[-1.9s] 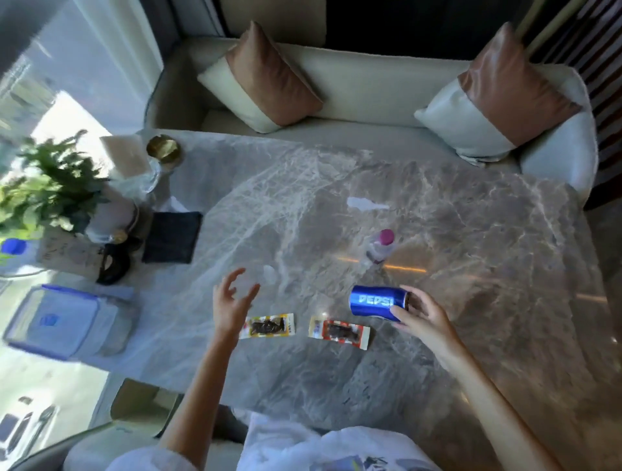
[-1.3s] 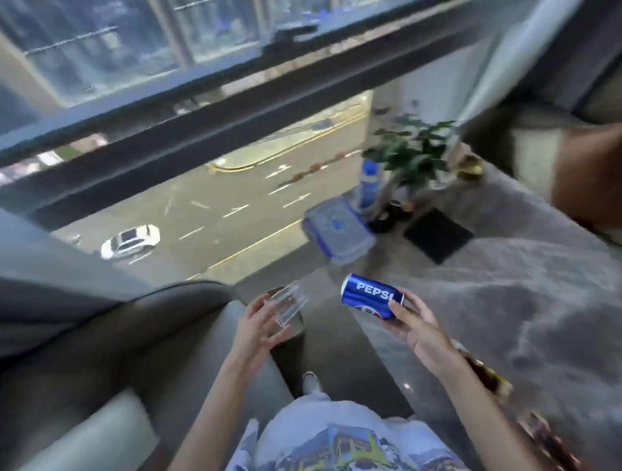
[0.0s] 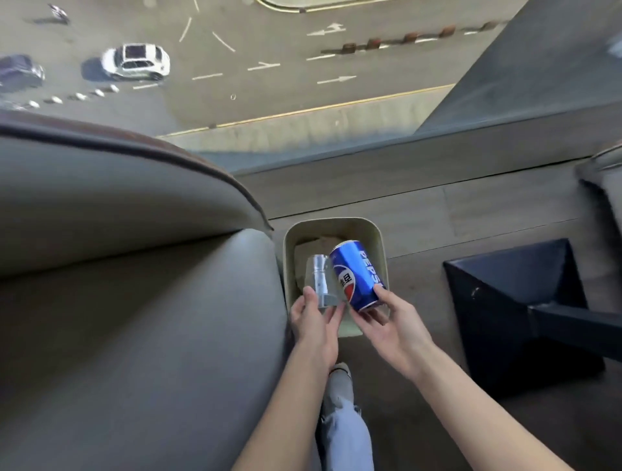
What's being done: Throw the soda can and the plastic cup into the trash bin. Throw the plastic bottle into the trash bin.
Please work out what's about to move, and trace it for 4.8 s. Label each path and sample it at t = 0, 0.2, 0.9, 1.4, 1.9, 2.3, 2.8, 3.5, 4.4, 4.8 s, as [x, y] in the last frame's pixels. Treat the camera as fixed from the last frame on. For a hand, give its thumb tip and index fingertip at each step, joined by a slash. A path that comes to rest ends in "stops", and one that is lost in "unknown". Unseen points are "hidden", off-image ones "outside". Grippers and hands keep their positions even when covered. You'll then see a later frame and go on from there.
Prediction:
blue Pepsi can: [358, 275] [346, 273] [336, 284] stops
clear plastic cup: [322, 280] [317, 275] [349, 291] [349, 291] hidden hidden hidden hidden hidden hidden
left hand: [311, 288]/[317, 291] [310, 282]/[315, 284] [325, 291]/[317, 281] outside/[386, 463] unknown
right hand: [370, 290]/[360, 288] [350, 284]/[346, 283] [356, 294]/[359, 283] outside unknown

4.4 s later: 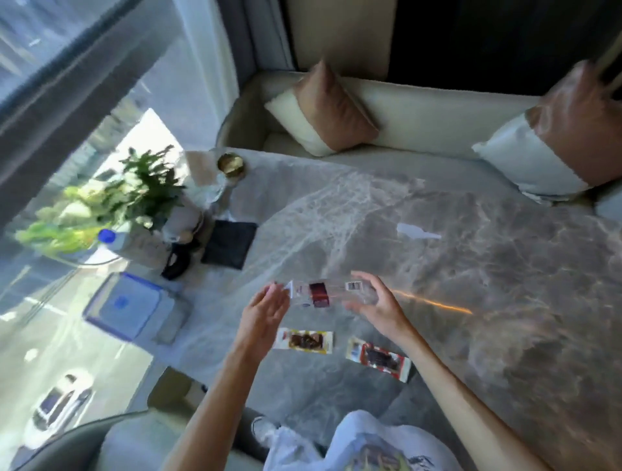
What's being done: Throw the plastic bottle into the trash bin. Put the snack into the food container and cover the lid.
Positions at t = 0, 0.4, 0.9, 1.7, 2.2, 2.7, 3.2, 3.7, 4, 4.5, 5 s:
clear plastic bottle with purple cap: [328, 292] [120, 375] outside outside [128, 411] [186, 397] [192, 393] [194, 398] stops
left hand: [276, 289]/[281, 284] [61, 407]/[63, 402] outside outside [97, 435]/[99, 433] [169, 399]/[172, 402] [179, 398]/[178, 402] [137, 436]/[143, 429] outside [174, 406]/[175, 392] [220, 349]/[221, 331]
right hand: [343, 306]/[350, 280] [133, 375]/[144, 341] outside [1, 423]/[9, 395] [120, 398]/[138, 380] [184, 391]/[188, 393] [193, 387]/[196, 393] [151, 408]/[159, 400] [120, 445]/[129, 427] [251, 375]/[260, 349] [316, 359]/[329, 335]

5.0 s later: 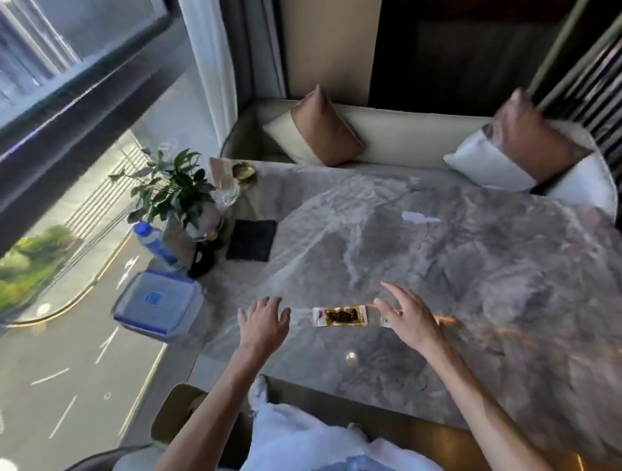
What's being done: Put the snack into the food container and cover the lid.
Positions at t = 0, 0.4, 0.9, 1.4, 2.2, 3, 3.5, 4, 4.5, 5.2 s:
clear food container with blue clips: [160, 307] [160, 307] [160, 307] [160, 307] [345, 305] [511, 362] [507, 362] [501, 365] [515, 360] [501, 349]
clear container lid with blue label: [154, 299] [154, 299] [154, 299] [154, 299] [345, 299] [510, 356] [504, 354] [497, 357] [517, 348] [604, 409]
left hand: [287, 308]/[279, 298] [178, 295]/[180, 295] [157, 271]/[166, 273] [121, 279]/[119, 277] [306, 280]/[312, 267] [495, 356]/[486, 347] [484, 351]/[479, 346] [472, 359]/[463, 346] [494, 343]/[477, 323] [466, 353]/[452, 329]
right hand: [378, 302]/[382, 286] [263, 274]/[273, 265] [222, 265]/[233, 261] [200, 279]/[217, 284] [367, 317]/[379, 306] [548, 390]/[549, 402] [553, 366]/[541, 369] [565, 363]/[546, 372] [560, 359]/[565, 345] outside

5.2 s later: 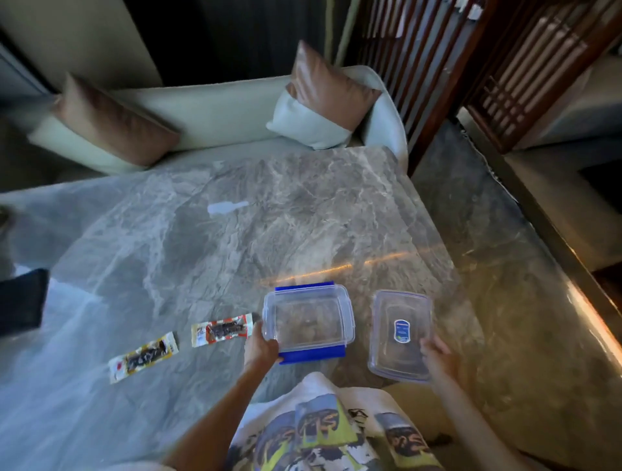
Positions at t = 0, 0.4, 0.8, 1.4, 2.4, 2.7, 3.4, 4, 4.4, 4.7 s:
yellow snack packet: [144, 356] [144, 356] [144, 356] [155, 356] [228, 333] [223, 342] [297, 316] [309, 321] [308, 330] [308, 329]
red snack packet: [222, 330] [222, 330] [222, 330] [229, 329] hidden hidden hidden [308, 312] [306, 317] [306, 318]
clear container lid with blue label: [402, 332] [369, 317] stops
left hand: [270, 344]/[262, 321] [271, 348]/[258, 332] [238, 339]/[237, 340] [89, 372]/[93, 375] [188, 325]/[180, 330] [185, 340]/[175, 342] [249, 314]/[246, 317] [294, 326]/[275, 318] [293, 332]/[275, 327] [293, 331]/[282, 327]
right hand: [421, 343]/[430, 336] [386, 317]/[392, 310] [355, 297]/[365, 282] [165, 338]/[168, 347] [229, 333]/[227, 329] [230, 330]/[236, 328] [308, 312]/[307, 308] [330, 321]/[321, 310] [332, 324]/[326, 314] [332, 324]/[332, 305]

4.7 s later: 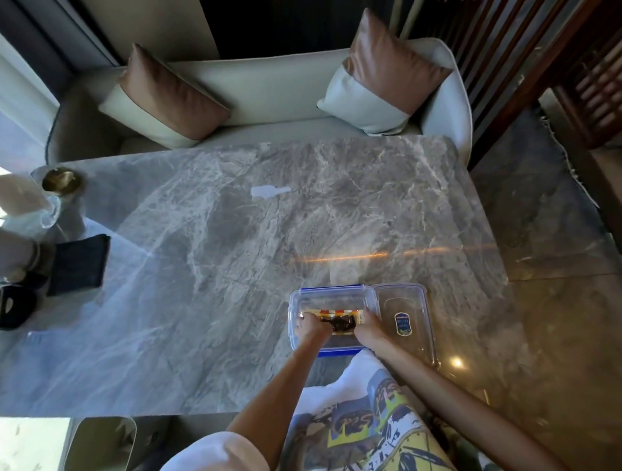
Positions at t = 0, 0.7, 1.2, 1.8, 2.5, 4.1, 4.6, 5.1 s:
clear container lid with blue label: [402, 324] [402, 324] [403, 325] [382, 265] [332, 317] stops
left hand: [321, 328]/[311, 321] [359, 296]/[367, 284] [399, 303]/[395, 285] [344, 261]/[340, 259] [293, 329]/[293, 339] [327, 297]/[326, 282] [330, 292]/[336, 279] [342, 366]/[340, 318]
right hand: [362, 328]/[365, 307] [405, 315]/[398, 313] [426, 385]/[415, 382] [425, 286]/[431, 277] [371, 318]/[377, 305] unknown

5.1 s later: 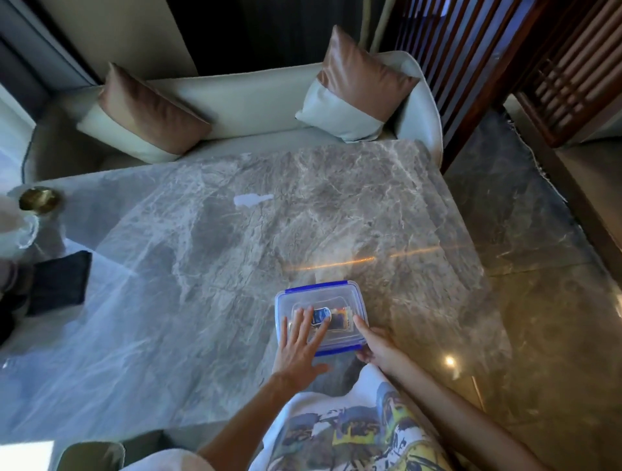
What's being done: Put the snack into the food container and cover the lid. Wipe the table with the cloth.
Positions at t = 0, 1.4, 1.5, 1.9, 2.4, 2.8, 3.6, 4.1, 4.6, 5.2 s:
yellow snack packet: [328, 319] [282, 329] [265, 333] [201, 351] [10, 411] outside outside stops
clear food container with blue clips: [321, 320] [275, 327] [258, 331] [191, 348] outside outside outside stops
clear container lid with blue label: [321, 316] [271, 323] [252, 327] [182, 343] outside outside outside stops
left hand: [330, 364]/[326, 316] [261, 335]/[240, 337] [252, 340]/[234, 340] [150, 366]/[149, 360] outside outside outside outside outside [32, 294]/[20, 297]
right hand: [352, 317]/[351, 334] [300, 360]/[298, 356] [274, 369]/[278, 372] [193, 367]/[205, 358] outside outside outside outside [31, 285]/[41, 272] [60, 304]/[64, 294]

